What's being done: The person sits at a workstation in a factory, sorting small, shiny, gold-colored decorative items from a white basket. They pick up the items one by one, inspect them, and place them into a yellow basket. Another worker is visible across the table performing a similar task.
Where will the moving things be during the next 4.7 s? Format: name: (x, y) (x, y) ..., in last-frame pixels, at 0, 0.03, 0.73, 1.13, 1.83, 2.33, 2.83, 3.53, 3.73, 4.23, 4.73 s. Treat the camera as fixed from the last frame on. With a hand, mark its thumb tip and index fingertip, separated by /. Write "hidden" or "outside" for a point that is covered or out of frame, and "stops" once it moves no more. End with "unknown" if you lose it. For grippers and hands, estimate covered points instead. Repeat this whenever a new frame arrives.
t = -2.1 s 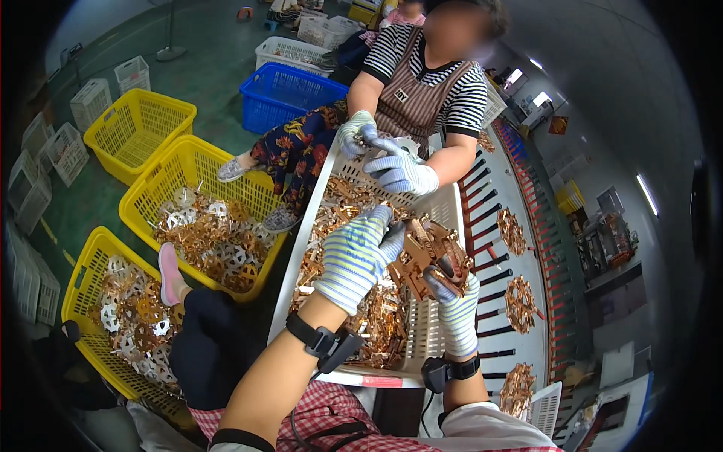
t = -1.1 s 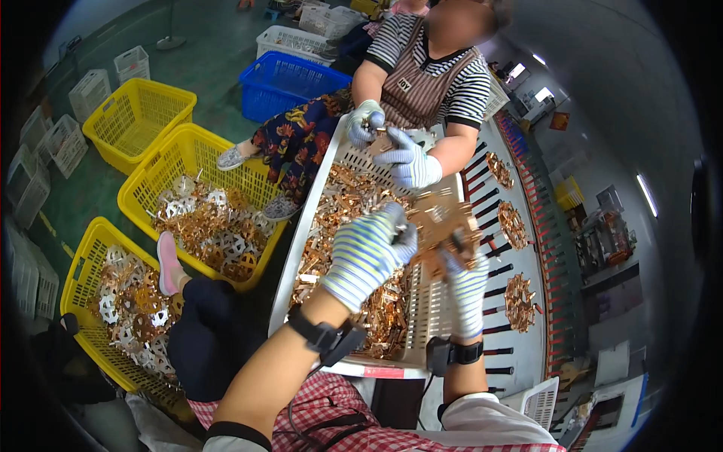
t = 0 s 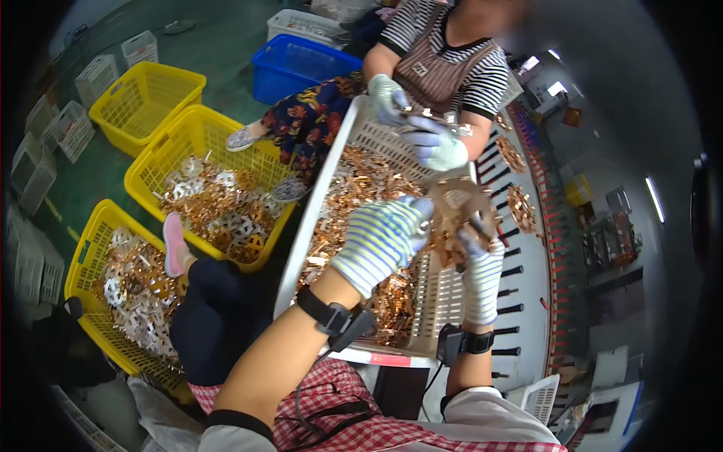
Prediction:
copper-colored plastic sprue wheel: (460, 219) (470, 218) (465, 195) (442, 214) (469, 215) (456, 218) (456, 225) (440, 234) (441, 232) (455, 217) (459, 218)
left hand: (431, 225)/(417, 215) (427, 227)/(415, 215) (450, 237)/(438, 236) (405, 184)/(396, 196) (423, 192)/(411, 195) (422, 178)/(424, 183) (423, 183)/(425, 193) (421, 203)/(406, 199) (426, 196)/(424, 208) (440, 201)/(439, 209) (432, 235)/(419, 223)
right hand: (466, 235)/(472, 218) (479, 229)/(484, 214) (465, 233)/(474, 210) (457, 247)/(461, 244) (480, 241)/(485, 224) (466, 239)/(471, 224) (466, 239)/(468, 228) (433, 246)/(438, 240) (439, 244)/(445, 240) (459, 235)/(460, 226) (469, 227)/(471, 218)

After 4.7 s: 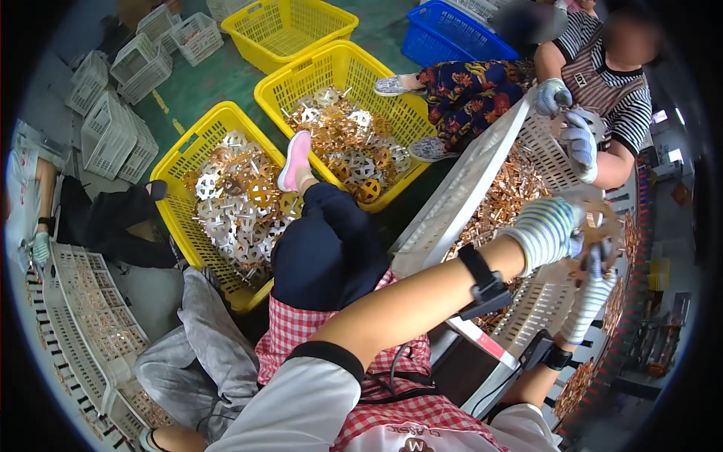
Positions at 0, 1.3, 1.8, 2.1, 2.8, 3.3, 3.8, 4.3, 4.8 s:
copper-colored plastic sprue wheel: hidden outside outside outside (627, 363) (651, 239) (616, 241) (611, 237) (628, 237)
left hand: (574, 242)/(566, 227) (257, 182)/(256, 169) (595, 239)/(586, 228) (575, 224)/(571, 224) (583, 242)/(573, 243) (589, 205)/(584, 188) (567, 184)/(561, 204) (573, 178)/(570, 189) (579, 186)/(572, 206)
right hand: (598, 250)/(599, 243) (594, 333)/(586, 314) (584, 390)/(584, 366) (565, 404)/(562, 383) (604, 385)/(607, 369) (612, 251)/(616, 232) (577, 260)/(593, 246) (566, 260)/(584, 244) (595, 254)/(598, 258)

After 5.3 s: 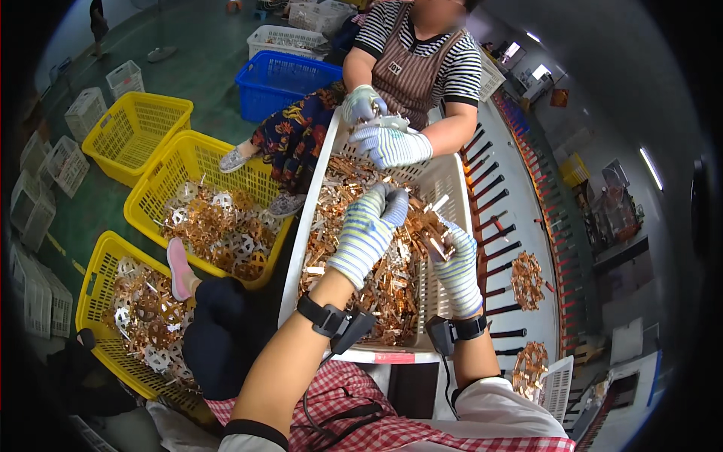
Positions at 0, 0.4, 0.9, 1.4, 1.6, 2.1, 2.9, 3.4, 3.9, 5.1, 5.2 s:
copper-colored plastic sprue wheel: (424, 226) (454, 209) (438, 216) (452, 214) (488, 201) (423, 181) (424, 208) (463, 200) (438, 208) (424, 231) (418, 232)
left hand: (404, 197)/(396, 198) (397, 201)/(389, 207) (395, 208)/(391, 210) (417, 227)/(408, 225) (411, 222)/(404, 213) (384, 198)/(386, 208) (376, 197)/(369, 201) (388, 203)/(385, 208) (389, 197)/(394, 217) (384, 200)/(382, 212) (387, 203)/(375, 208)
right hand: (427, 238)/(432, 230) (461, 223)/(464, 215) (442, 238)/(449, 225) (453, 232)/(463, 220) (484, 216)/(491, 204) (505, 210)/(457, 196) (427, 231)/(423, 232) (463, 217)/(464, 210) (444, 226)/(448, 215) (432, 232)/(436, 228) (427, 231)/(432, 226)

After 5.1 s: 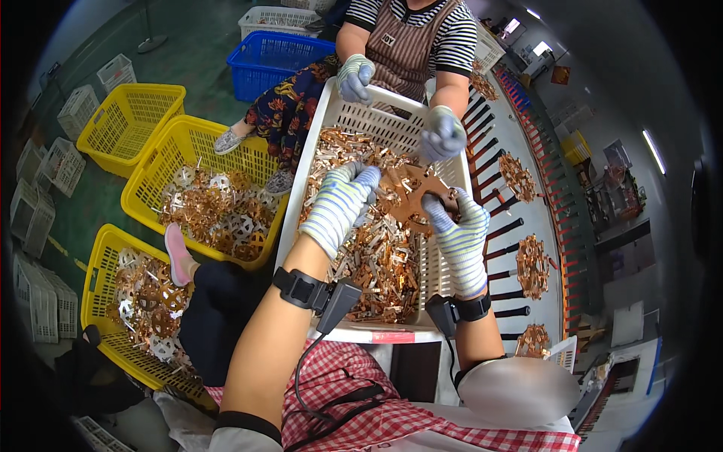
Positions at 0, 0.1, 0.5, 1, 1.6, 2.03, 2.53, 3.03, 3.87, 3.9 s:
copper-colored plastic sprue wheel: (418, 197) (411, 198) (414, 203) (442, 185) (189, 161) hidden hidden hidden hidden hidden
copper-colored plastic sprue wheel: hidden hidden hidden (549, 364) (549, 364) (567, 270) (504, 161) (471, 173) (446, 189) (443, 194)
left hand: (378, 169)/(376, 181) (381, 172)/(369, 178) (395, 177)/(378, 175) (384, 174)/(361, 156) (159, 203)/(164, 187) (152, 281)/(141, 260) (434, 164)/(420, 140) (407, 162)/(396, 141) (393, 152)/(398, 163) (392, 151)/(396, 161)
right hand: (429, 201)/(434, 198) (424, 200)/(429, 196) (423, 204)/(432, 207) (460, 183)/(461, 183) (540, 281)/(508, 261) (542, 284)/(539, 269) (507, 213)/(475, 176) (461, 202)/(459, 180) (431, 225)/(437, 209) (425, 227)/(431, 209)

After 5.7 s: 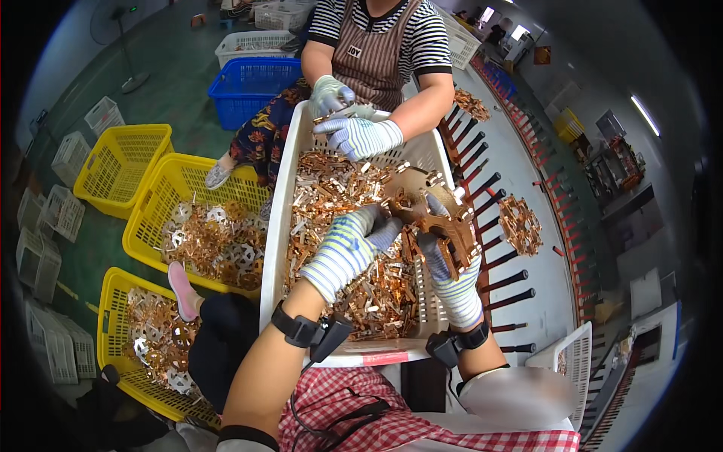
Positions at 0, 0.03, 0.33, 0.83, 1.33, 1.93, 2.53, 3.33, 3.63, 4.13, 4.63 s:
copper-colored plastic sprue wheel: (430, 217) (431, 217) (432, 214) (417, 225) (428, 188) (417, 210) (409, 214) (402, 221) (402, 228) (404, 221) (454, 202)
left hand: (399, 226)/(386, 224) (401, 229)/(388, 227) (397, 229)/(387, 225) (378, 209)/(358, 180) (409, 225)/(406, 239) (365, 196)/(356, 200) (365, 184)/(361, 191) (370, 184)/(364, 190) (372, 198)/(357, 204) (389, 202)/(382, 207) (365, 211)/(358, 198)
right hand: (425, 238)/(431, 223) (424, 239)/(430, 224) (424, 235)/(433, 209) (432, 233)/(423, 214) (433, 219)/(436, 195) (420, 235)/(425, 222) (414, 241)/(419, 228) (405, 242)/(404, 219) (405, 246)/(406, 225) (403, 240)/(404, 226) (461, 216)/(456, 205)

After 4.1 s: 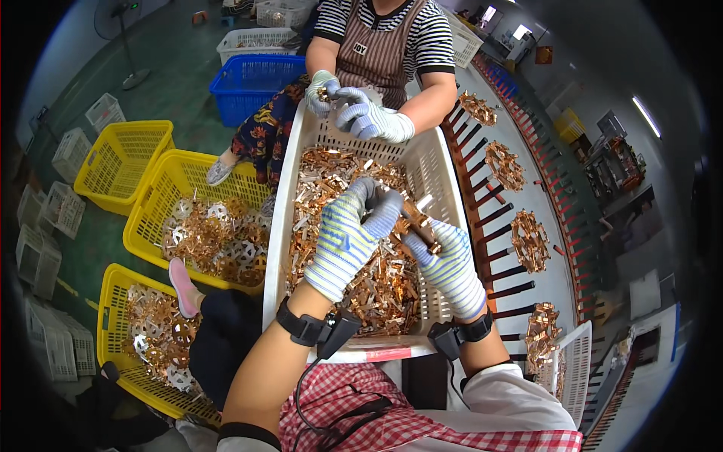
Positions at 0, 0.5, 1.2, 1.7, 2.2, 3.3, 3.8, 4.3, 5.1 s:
copper-colored plastic sprue wheel: (409, 218) (458, 200) (196, 188) hidden hidden hidden hidden hidden hidden
copper-colored plastic sprue wheel: hidden (552, 375) (552, 375) (573, 260) (474, 179) (409, 204) (427, 192) (398, 211) (386, 221)
left hand: (395, 200)/(387, 204) (369, 208)/(362, 195) (175, 238)/(170, 212) (155, 335)/(141, 325) (384, 154)/(363, 172) (360, 171)/(370, 196) (346, 167)/(360, 192) (369, 182)/(354, 188) (379, 185)/(357, 180)
right hand: (407, 238)/(409, 223) (465, 215)/(460, 203) (542, 292)/(517, 277) (549, 276)/(544, 264) (441, 226)/(435, 206) (415, 243)/(423, 218) (430, 224)/(441, 212) (408, 241)/(419, 217) (399, 241)/(407, 223)

